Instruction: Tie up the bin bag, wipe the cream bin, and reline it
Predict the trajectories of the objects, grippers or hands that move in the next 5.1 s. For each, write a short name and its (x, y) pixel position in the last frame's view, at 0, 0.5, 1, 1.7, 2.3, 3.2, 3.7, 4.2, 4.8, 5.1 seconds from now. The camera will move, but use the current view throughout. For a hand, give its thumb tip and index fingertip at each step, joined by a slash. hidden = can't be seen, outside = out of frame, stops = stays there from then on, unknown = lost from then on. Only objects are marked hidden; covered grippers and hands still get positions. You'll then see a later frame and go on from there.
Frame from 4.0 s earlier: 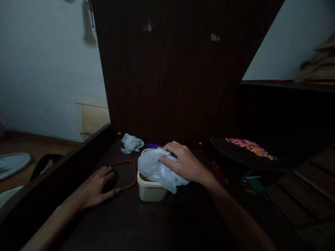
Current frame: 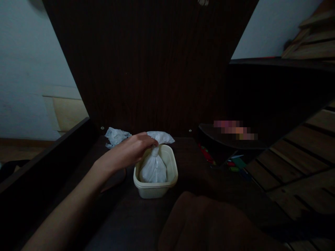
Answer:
left hand: (146, 149)/(158, 149) (148, 148)/(153, 148) (149, 149)/(153, 150) (153, 148)/(151, 146) (155, 149)/(151, 148) (153, 145)/(148, 135) (153, 141)/(145, 132) (154, 146)/(147, 134) stops

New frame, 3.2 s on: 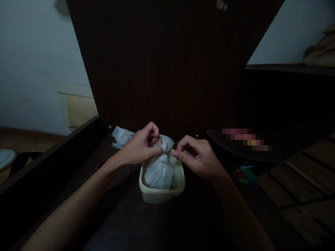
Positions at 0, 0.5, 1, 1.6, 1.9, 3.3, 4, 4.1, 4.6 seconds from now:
left hand: (161, 148)/(157, 137) (160, 144)/(153, 134) (162, 150)/(155, 137) (164, 149)/(155, 135) (163, 151)/(155, 136) (162, 149)/(154, 133) (165, 147)/(155, 134) (166, 148)/(157, 134) (165, 149)/(161, 143)
right hand: (170, 154)/(178, 157) (160, 158)/(165, 154) (164, 165)/(173, 159) (162, 157)/(167, 155) (163, 168)/(173, 160) (166, 160)/(163, 158) (164, 160)/(172, 156) (164, 159)/(169, 156) (174, 158)/(179, 164)

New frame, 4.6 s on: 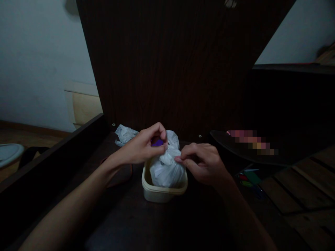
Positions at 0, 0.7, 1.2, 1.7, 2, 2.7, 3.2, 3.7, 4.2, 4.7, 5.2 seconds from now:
white plastic bin bag: (167, 167) (168, 171) (165, 171) (167, 166) (166, 164) (169, 161) (170, 159) (166, 160) (164, 162) (164, 162) (165, 158)
left hand: (169, 148)/(165, 141) (171, 162)/(179, 159) (173, 158)/(171, 158) (163, 158)/(168, 159) (161, 152)/(170, 151) (160, 146)/(167, 144) (161, 154)/(172, 139) (163, 141)/(163, 131) (165, 148)/(166, 141) (163, 137)/(169, 137) (169, 136)/(170, 133)
right hand: (177, 157)/(182, 163) (180, 157)/(181, 155) (174, 161)/(172, 146) (189, 150)/(185, 143) (198, 144)/(194, 142) (192, 141)/(194, 143) (197, 129)/(197, 133) (180, 138)/(182, 126) (191, 131)/(192, 128) (186, 133)/(191, 129) (170, 142)/(181, 124)

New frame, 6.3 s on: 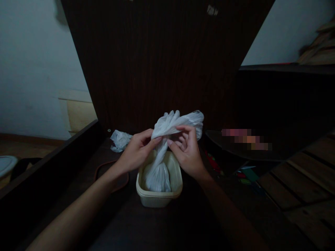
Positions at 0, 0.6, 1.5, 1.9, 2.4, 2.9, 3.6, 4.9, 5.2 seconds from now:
white plastic bin bag: (161, 152) (162, 150) (159, 144) (167, 133) (161, 128) (156, 119) (159, 146) (150, 177) (151, 172)
left hand: (164, 138)/(165, 141) (155, 134)/(145, 132) (157, 145)/(157, 120) (165, 129)/(161, 124) (155, 117)/(146, 100) (127, 77)/(125, 72) (149, 138)/(138, 142) (114, 217)/(118, 203) (130, 167)/(135, 156)
right hand: (168, 141)/(176, 130) (172, 141)/(182, 131) (172, 142)/(166, 133) (175, 120)/(185, 100) (175, 118)/(178, 100) (197, 89)/(199, 89) (180, 124)/(167, 114) (178, 154)/(170, 127) (183, 152)/(168, 136)

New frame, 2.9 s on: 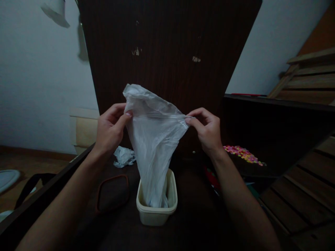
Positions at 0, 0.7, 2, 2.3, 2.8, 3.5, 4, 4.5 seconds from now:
white plastic bin bag: (154, 143) (155, 167) (149, 192) (150, 188) (151, 197) (151, 201) (152, 192) (156, 199)
left hand: (134, 114)/(132, 109) (148, 160)/(140, 164) (119, 227)/(122, 216) (132, 183)/(137, 173) (132, 207)/(144, 182) (128, 229)/(132, 201) (139, 164)/(138, 160) unknown
right hand: (185, 119)/(187, 119) (172, 149)/(161, 143) (174, 171)/(167, 146) (179, 168)/(165, 153) (174, 177)/(167, 171) (180, 210)/(168, 202) (180, 236)/(183, 233) (173, 208)/(179, 217)

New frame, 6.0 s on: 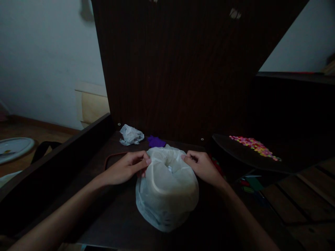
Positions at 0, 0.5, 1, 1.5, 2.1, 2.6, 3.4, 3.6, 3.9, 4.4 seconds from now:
white plastic bin bag: (167, 185) (168, 186) (167, 187) (168, 187) (170, 189) (170, 190) (175, 193) (174, 194) stops
small cream bin: (169, 192) (169, 192) (169, 192) (169, 192) (169, 192) (169, 192) (177, 199) (174, 198) (172, 196) (172, 199)
left hand: (154, 159)/(147, 169) (151, 149)/(147, 157) (151, 147)/(146, 153) (160, 150)/(158, 149) (151, 155)/(149, 157) (161, 149)/(160, 153) (166, 188)/(152, 181) (164, 197)/(150, 192) (157, 197)/(154, 204) (157, 205)/(149, 212)
right hand: (182, 156)/(190, 166) (186, 153)/(194, 164) (190, 161)/(196, 171) (178, 149)/(177, 151) (188, 155)/(187, 159) (180, 151)/(177, 152) (165, 184)/(163, 184) (165, 188)/(164, 187) (164, 189)/(164, 189) (165, 184)/(158, 185)

